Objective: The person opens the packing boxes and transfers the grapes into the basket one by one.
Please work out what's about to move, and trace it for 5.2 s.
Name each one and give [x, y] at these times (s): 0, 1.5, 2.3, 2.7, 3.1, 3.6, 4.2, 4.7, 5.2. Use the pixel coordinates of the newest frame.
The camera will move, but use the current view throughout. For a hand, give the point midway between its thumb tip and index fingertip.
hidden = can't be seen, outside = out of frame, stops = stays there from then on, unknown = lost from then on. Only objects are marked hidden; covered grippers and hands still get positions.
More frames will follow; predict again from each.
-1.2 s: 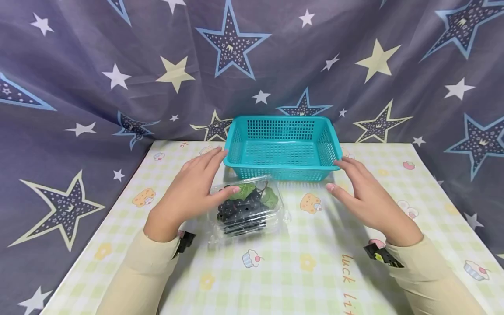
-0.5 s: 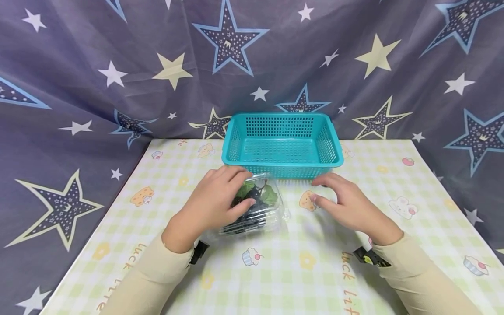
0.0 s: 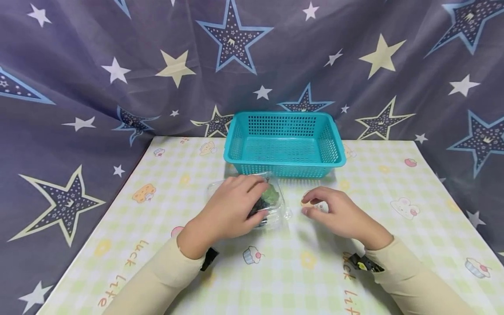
left hand: [261, 197] [272, 211] stops
right hand: [296, 205] [286, 217] stops

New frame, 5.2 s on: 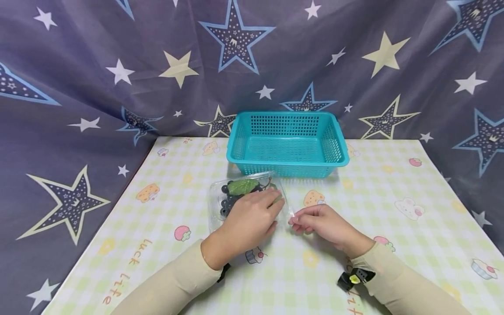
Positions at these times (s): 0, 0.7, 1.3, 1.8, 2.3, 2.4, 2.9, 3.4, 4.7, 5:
left hand: [273, 208] [267, 208] [261, 210] [256, 211] [249, 214] [248, 214] [241, 216] [237, 217] [230, 221] [230, 221]

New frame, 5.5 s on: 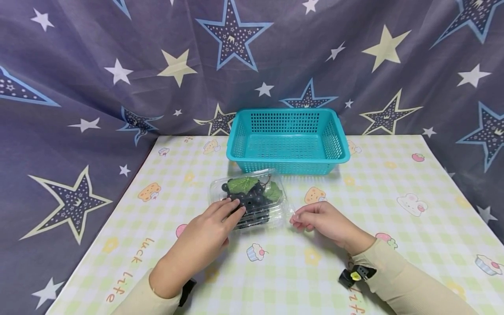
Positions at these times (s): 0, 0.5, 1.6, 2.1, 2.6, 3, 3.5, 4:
left hand: [230, 222] [230, 222] [230, 220] [229, 219] [229, 218] [228, 216] [225, 206] [223, 196]

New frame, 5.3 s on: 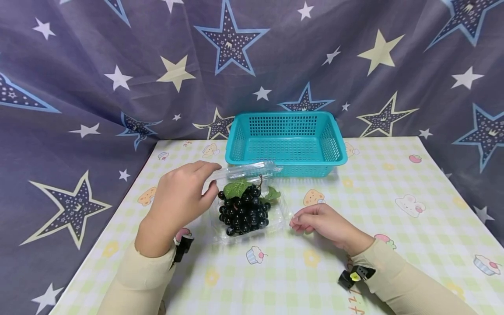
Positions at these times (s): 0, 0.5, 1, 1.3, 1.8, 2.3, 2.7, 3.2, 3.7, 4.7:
left hand: [212, 174] [211, 165] [208, 161] stops
right hand: [286, 221] [287, 221] [288, 222] [289, 222] [290, 224] [291, 224] [290, 204] [266, 185] [259, 182] [249, 188]

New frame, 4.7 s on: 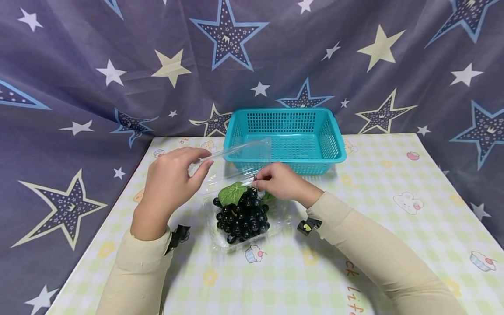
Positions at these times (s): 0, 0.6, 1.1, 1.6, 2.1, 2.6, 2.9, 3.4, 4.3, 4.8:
bunch of black grapes with green leaves: [242, 213] [242, 212] [243, 212] [244, 212] [247, 209] [250, 205] [253, 200] [259, 195] [278, 179] [289, 171]
right hand: [248, 187] [244, 184] [238, 183] [236, 183] [235, 180] [238, 175] [242, 170] [250, 159] [275, 132] [287, 118]

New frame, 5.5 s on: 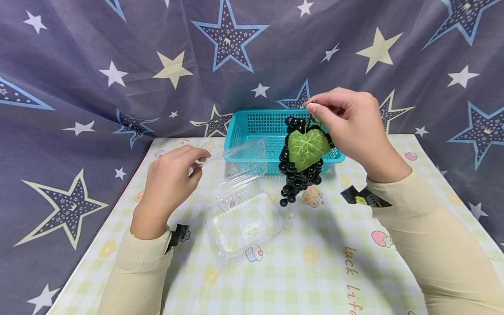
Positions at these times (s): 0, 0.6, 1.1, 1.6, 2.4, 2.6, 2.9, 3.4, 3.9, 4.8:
bunch of black grapes with green leaves: [302, 158] [306, 142] [304, 137] [298, 138] [297, 145] [294, 148] [293, 152] [293, 157] [292, 158] [287, 154]
right hand: [299, 106] [302, 94] [299, 82] [294, 82] [298, 105] [293, 116] [292, 128] [298, 150] [291, 161] [292, 157]

